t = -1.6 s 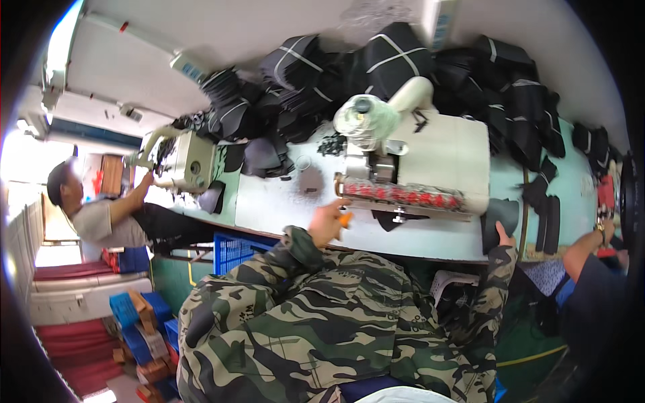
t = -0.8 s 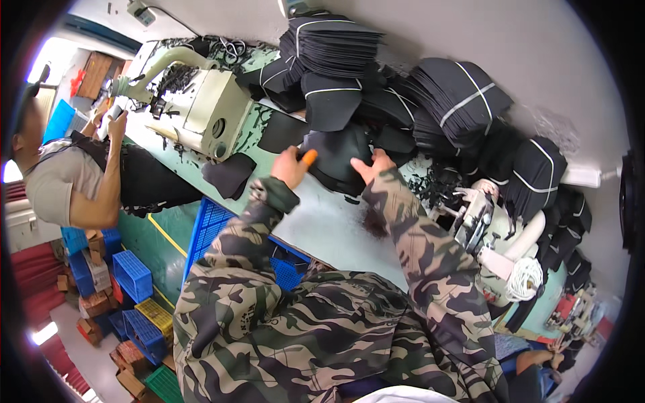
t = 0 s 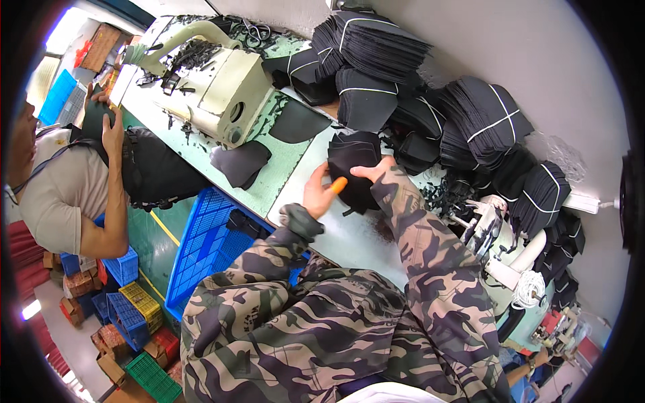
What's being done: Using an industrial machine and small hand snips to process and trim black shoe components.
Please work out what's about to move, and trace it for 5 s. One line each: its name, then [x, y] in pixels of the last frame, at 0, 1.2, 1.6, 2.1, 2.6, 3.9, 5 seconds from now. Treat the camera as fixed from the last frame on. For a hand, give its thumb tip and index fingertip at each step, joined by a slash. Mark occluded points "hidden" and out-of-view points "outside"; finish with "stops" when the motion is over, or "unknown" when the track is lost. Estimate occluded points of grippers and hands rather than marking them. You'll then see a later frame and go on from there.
stack of black shoe pieces: [355, 167] [397, 230] [391, 232] [405, 262] [397, 233] [360, 255] [386, 242]
curved black shoe piece: hidden hidden [424, 210] [420, 204] hidden [395, 242] hidden
left hand: [334, 180]/[318, 160] [373, 170]/[385, 179] [365, 186]/[377, 192] [394, 203]/[389, 190] [383, 245]/[383, 233] [364, 217]/[371, 219] [376, 247]/[376, 223]
right hand: [353, 173]/[370, 166] [395, 249]/[412, 228] [392, 251]/[421, 222] [397, 273]/[410, 254] [384, 249]/[403, 230] [418, 242]/[413, 241] [376, 256]/[395, 230]

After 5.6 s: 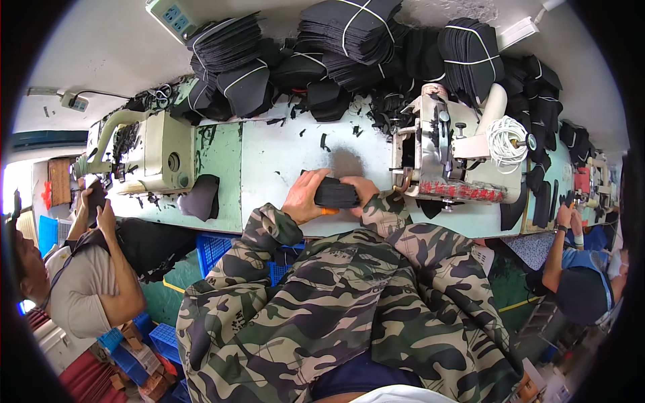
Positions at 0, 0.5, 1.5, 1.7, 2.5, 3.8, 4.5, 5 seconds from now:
stack of black shoe pieces: [336, 193] [360, 180] [503, 205] stops
curved black shoe piece: hidden hidden [445, 235] [449, 217] [471, 199] [535, 168] [535, 168] hidden
curved black shoe piece: hidden hidden hidden hidden hidden [424, 195] [532, 187] [544, 176]
left hand: [334, 209]/[329, 169] [352, 182]/[349, 163] [392, 197]/[393, 191] [410, 183]/[409, 184] [422, 162]/[419, 171] [415, 171]/[409, 177] [389, 145]/[383, 139] [388, 192]/[385, 190]
right hand: [344, 206]/[344, 181] [363, 214]/[372, 187] [445, 213]/[440, 213] [423, 199]/[421, 199] [454, 191]/[456, 185] [448, 185]/[449, 177] [507, 194]/[510, 186] [430, 212]/[430, 201]

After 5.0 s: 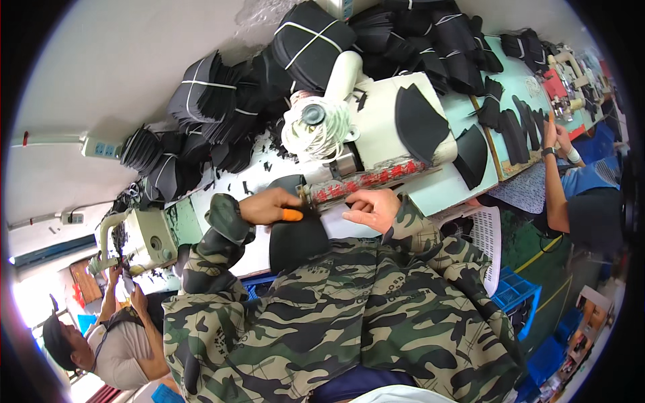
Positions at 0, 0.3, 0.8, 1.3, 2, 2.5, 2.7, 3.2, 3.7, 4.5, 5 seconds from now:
curved black shoe piece: [298, 239] [320, 211] [345, 191] [413, 143] [433, 127] [433, 127] [433, 127] hidden hidden hidden hidden
curved black shoe piece: hidden hidden hidden hidden [322, 210] [342, 194] [350, 191] [427, 126] [432, 128] [432, 128] hidden
curved black shoe piece: hidden hidden hidden hidden hidden hidden hidden hidden [312, 233] [347, 192] [433, 123]
left hand: [304, 211]/[306, 208] [319, 184]/[318, 190] [334, 170]/[336, 177] [291, 164]/[288, 160] [320, 183]/[323, 190] [334, 173]/[338, 178] [330, 171]/[332, 178] [285, 182]/[279, 174] [312, 209]/[314, 210] [330, 169]/[333, 175] [288, 188]/[280, 180]
right hand: [351, 213]/[352, 201] [347, 200]/[350, 196] [361, 174]/[363, 160] [435, 160]/[437, 152] [343, 207]/[348, 206] [358, 174]/[363, 159] [365, 178]/[370, 169] [440, 147]/[440, 137] [344, 214]/[344, 209] [363, 179]/[366, 172] [442, 145]/[443, 136]

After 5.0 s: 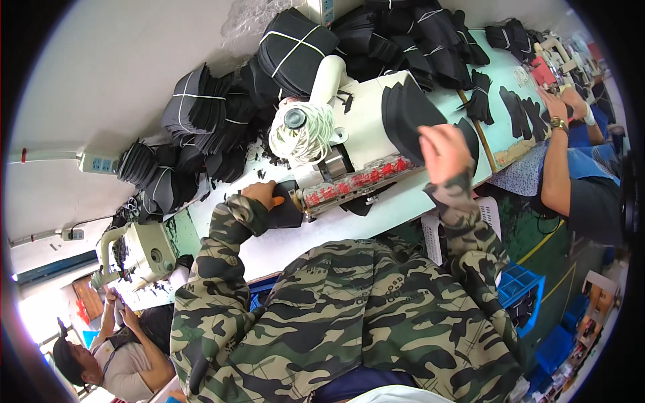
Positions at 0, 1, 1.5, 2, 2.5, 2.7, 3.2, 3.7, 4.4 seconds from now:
curved black shoe piece: hidden [325, 204] [355, 190] [419, 125] [419, 125] [419, 125] [419, 125] hidden hidden
curved black shoe piece: hidden hidden hidden hidden [313, 223] [311, 212] [335, 194] [420, 128] [422, 125]
left hand: [280, 196]/[271, 189] [323, 177]/[325, 184] [317, 175]/[317, 185] [278, 201]/[273, 186] [313, 197]/[314, 200] [308, 187]/[309, 195] [320, 174]/[323, 182] [282, 187]/[274, 177] [313, 196]/[316, 199]
right hand: [426, 139]/[426, 130] [347, 176]/[347, 161] [376, 194]/[376, 187] [391, 165]/[394, 157] [332, 204]/[333, 201] [344, 183]/[346, 180] [349, 177]/[352, 169] [448, 142]/[449, 132] [331, 208]/[339, 208]

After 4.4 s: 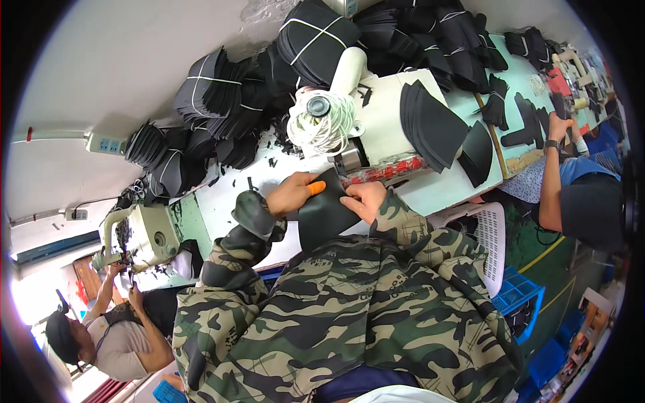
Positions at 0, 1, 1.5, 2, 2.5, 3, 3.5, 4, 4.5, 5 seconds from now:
curved black shoe piece: [326, 212] [371, 184] [443, 126] [443, 126] [443, 126] [443, 126] hidden hidden hidden hidden
curved black shoe piece: hidden hidden hidden [320, 208] [344, 189] [382, 173] [439, 126] [439, 126] [439, 126] hidden
curved black shoe piece: hidden hidden hidden hidden hidden hidden [297, 209] [322, 207] [349, 187] [438, 126]
left hand: [325, 187]/[328, 190] [323, 156]/[322, 169] [289, 193]/[280, 182] [317, 190]/[321, 192] [337, 168]/[340, 174] [301, 147]/[305, 149] [293, 201]/[290, 189] [323, 179]/[321, 186] [328, 166]/[330, 175] [292, 193]/[284, 184]
right hand: [343, 201]/[350, 201] [390, 187]/[391, 179] [378, 141]/[390, 111] [374, 135]/[375, 129] [360, 172]/[363, 151] [413, 175]/[413, 166] [373, 192]/[376, 184] [353, 190]/[357, 187] [365, 177]/[368, 167] [457, 144]/[457, 135]

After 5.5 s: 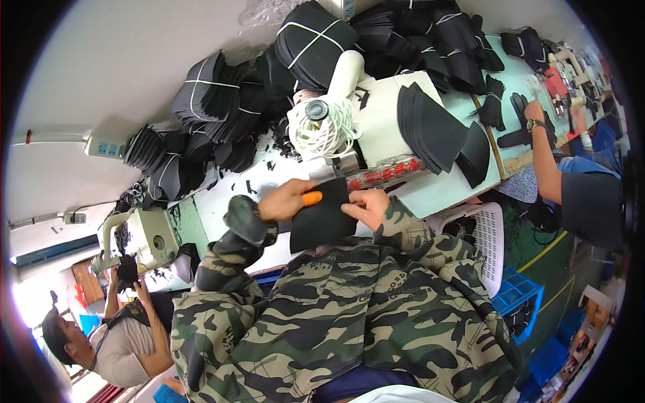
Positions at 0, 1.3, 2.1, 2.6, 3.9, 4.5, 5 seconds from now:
curved black shoe piece: [322, 216] [428, 128] [431, 129] [431, 129] hidden hidden hidden
curved black shoe piece: hidden hidden [318, 214] [340, 191] [435, 131] stops
curved black shoe piece: hidden hidden hidden hidden [293, 239] [321, 207] [355, 191]
left hand: [322, 195]/[321, 198] [283, 183]/[274, 180] [312, 189]/[313, 196] [327, 171]/[328, 178] [291, 226]/[294, 221] [322, 178]/[325, 184] [322, 169]/[326, 179]
right hand: [345, 212]/[352, 210] [451, 144]/[452, 136] [340, 197]/[343, 194] [355, 175]/[356, 163] [354, 158]/[359, 156] [359, 169]/[364, 165] [372, 190]/[376, 183]

